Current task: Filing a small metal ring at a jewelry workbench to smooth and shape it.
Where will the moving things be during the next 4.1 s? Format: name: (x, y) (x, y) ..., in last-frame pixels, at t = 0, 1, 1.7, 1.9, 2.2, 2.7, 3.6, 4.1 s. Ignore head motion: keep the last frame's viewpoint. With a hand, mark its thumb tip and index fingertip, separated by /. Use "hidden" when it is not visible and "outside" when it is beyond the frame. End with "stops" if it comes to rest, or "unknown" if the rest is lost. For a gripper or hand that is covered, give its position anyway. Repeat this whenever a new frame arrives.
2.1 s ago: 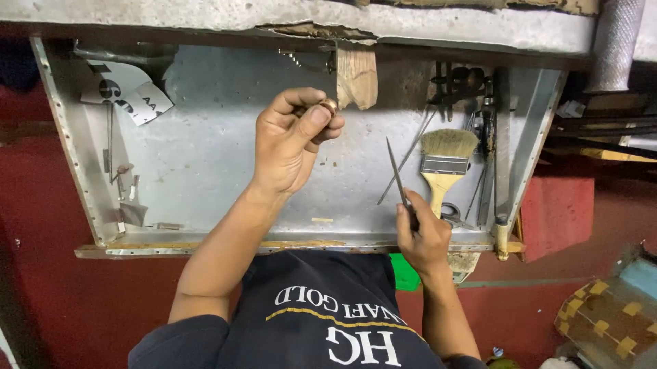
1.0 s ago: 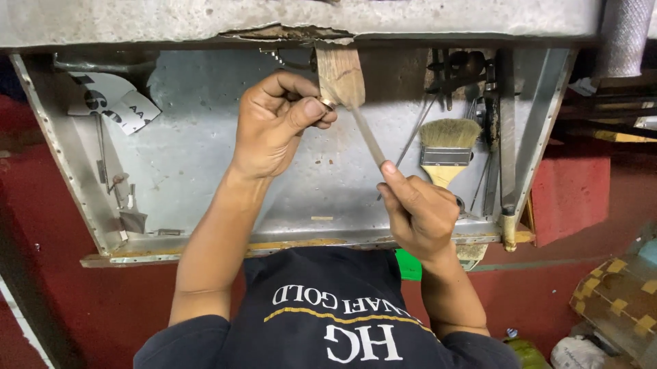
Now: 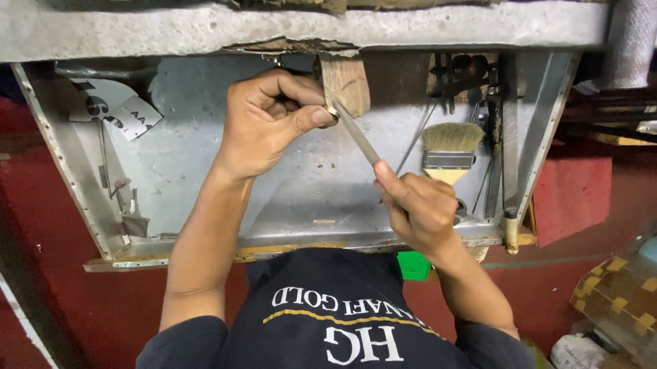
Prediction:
pointed steel hand file: (360, 140) (339, 106) (347, 116) (350, 119) (334, 101) (348, 118) (356, 128) (356, 130)
right hand: (384, 178)/(381, 166) (373, 152)/(358, 137) (375, 161)/(365, 147) (376, 158)/(374, 148) (371, 149)/(358, 133) (373, 161)/(364, 148) (381, 173)/(381, 154) (377, 169)/(377, 154)

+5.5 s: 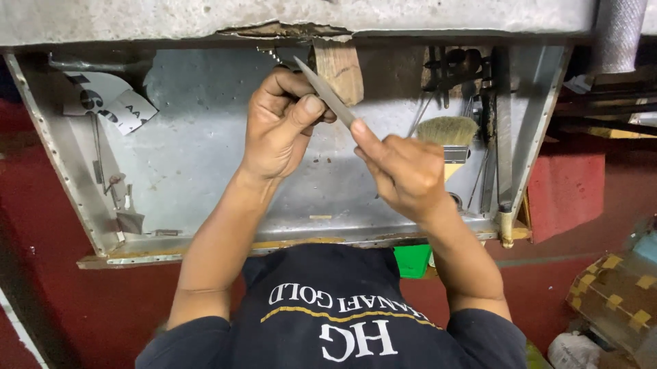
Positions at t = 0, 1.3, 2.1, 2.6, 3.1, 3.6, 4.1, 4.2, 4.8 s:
pointed steel hand file: (334, 100) (332, 100) (368, 119) (347, 119) (343, 116) (362, 127) (342, 113) (332, 98) (375, 109)
right hand: (362, 145)/(359, 126) (359, 144)/(357, 126) (385, 161)/(389, 143) (365, 156)/(369, 142) (365, 154)/(363, 139) (381, 167)/(384, 151) (358, 153)/(363, 138) (354, 144)/(357, 128) (388, 154)/(395, 137)

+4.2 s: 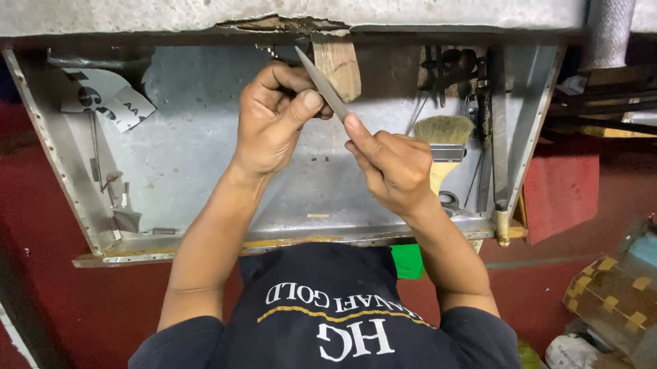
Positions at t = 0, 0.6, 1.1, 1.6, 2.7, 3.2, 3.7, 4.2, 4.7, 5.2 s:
pointed steel hand file: (330, 94) (372, 105) (346, 122) (334, 97) (331, 93) (348, 120) (337, 100) (326, 89) (344, 107) (326, 85)
left hand: (316, 96)/(307, 93) (318, 95)/(307, 89) (322, 97)/(314, 91) (321, 93)/(320, 87) (326, 93)/(316, 83) (323, 91)/(320, 83) (326, 92)/(317, 85) (323, 91)/(316, 82) (328, 91)/(323, 81) (329, 92)/(320, 82)
right hand: (351, 140)/(354, 123) (385, 149)/(392, 132) (361, 162)/(363, 147) (353, 146)/(350, 125) (360, 143)/(352, 121) (363, 163)/(358, 146) (360, 148)/(354, 128) (355, 139)/(344, 116) (362, 152)/(358, 134) (355, 137)/(346, 114)

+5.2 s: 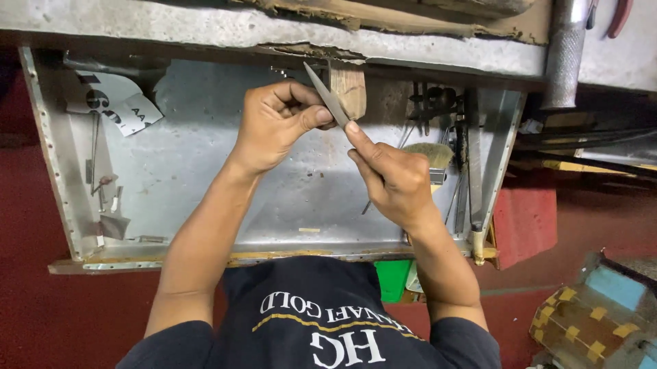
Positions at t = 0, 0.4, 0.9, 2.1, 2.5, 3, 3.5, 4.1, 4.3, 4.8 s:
pointed steel hand file: (333, 105) (334, 109) (345, 126) (342, 119) (376, 132) (366, 140) (352, 143) (335, 113) (351, 141) (339, 119)
right hand: (355, 152)/(349, 130) (355, 154)/(349, 132) (358, 168)/(356, 150) (356, 161)/(354, 141) (382, 177)/(386, 160) (374, 181)/(377, 165) (363, 182)/(362, 166) (357, 160)/(358, 139) (360, 178)/(365, 162) (354, 163)/(359, 142)

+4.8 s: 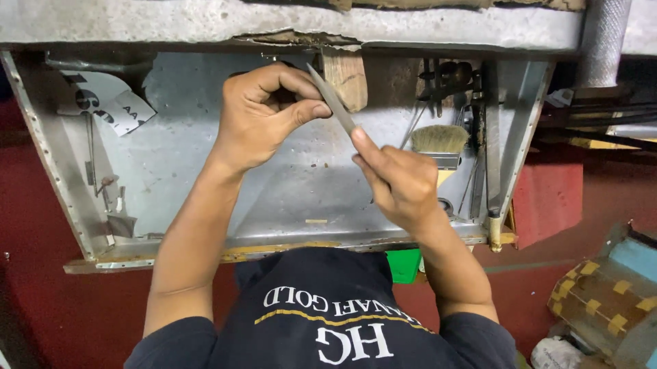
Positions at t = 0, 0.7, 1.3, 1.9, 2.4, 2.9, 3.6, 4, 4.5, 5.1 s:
pointed steel hand file: (338, 109) (348, 124) (339, 108) (342, 114) (340, 111) (347, 129) (347, 121) (342, 114) (341, 109) (344, 115)
right hand: (357, 155)/(360, 134) (361, 164)/(364, 148) (360, 154)/(363, 136) (359, 156)/(363, 140) (360, 154)/(361, 136) (359, 171)/(358, 154) (365, 164)/(367, 144) (359, 156)/(363, 140) (360, 153)/(363, 136) (358, 157)/(357, 141)

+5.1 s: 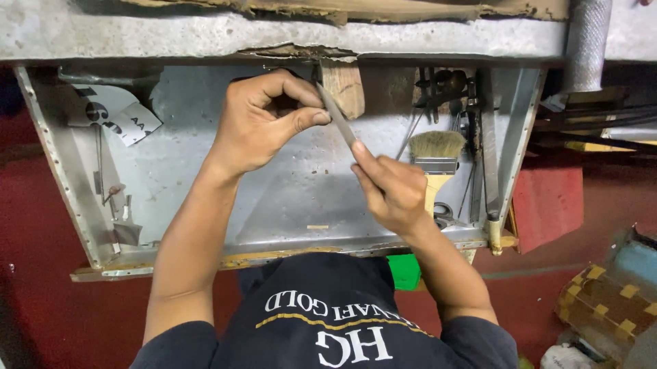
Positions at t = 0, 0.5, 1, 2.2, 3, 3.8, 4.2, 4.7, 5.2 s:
pointed steel hand file: (342, 123) (351, 138) (340, 120) (339, 119) (335, 112) (339, 117) (342, 121) (347, 132) (339, 117)
right hand: (356, 163)/(354, 148) (366, 180)/(365, 165) (359, 162)/(358, 144) (362, 162)/(361, 142) (354, 155)/(357, 137) (357, 160)/(360, 145) (359, 165)/(356, 148) (360, 174)/(358, 158) (359, 164)/(354, 147)

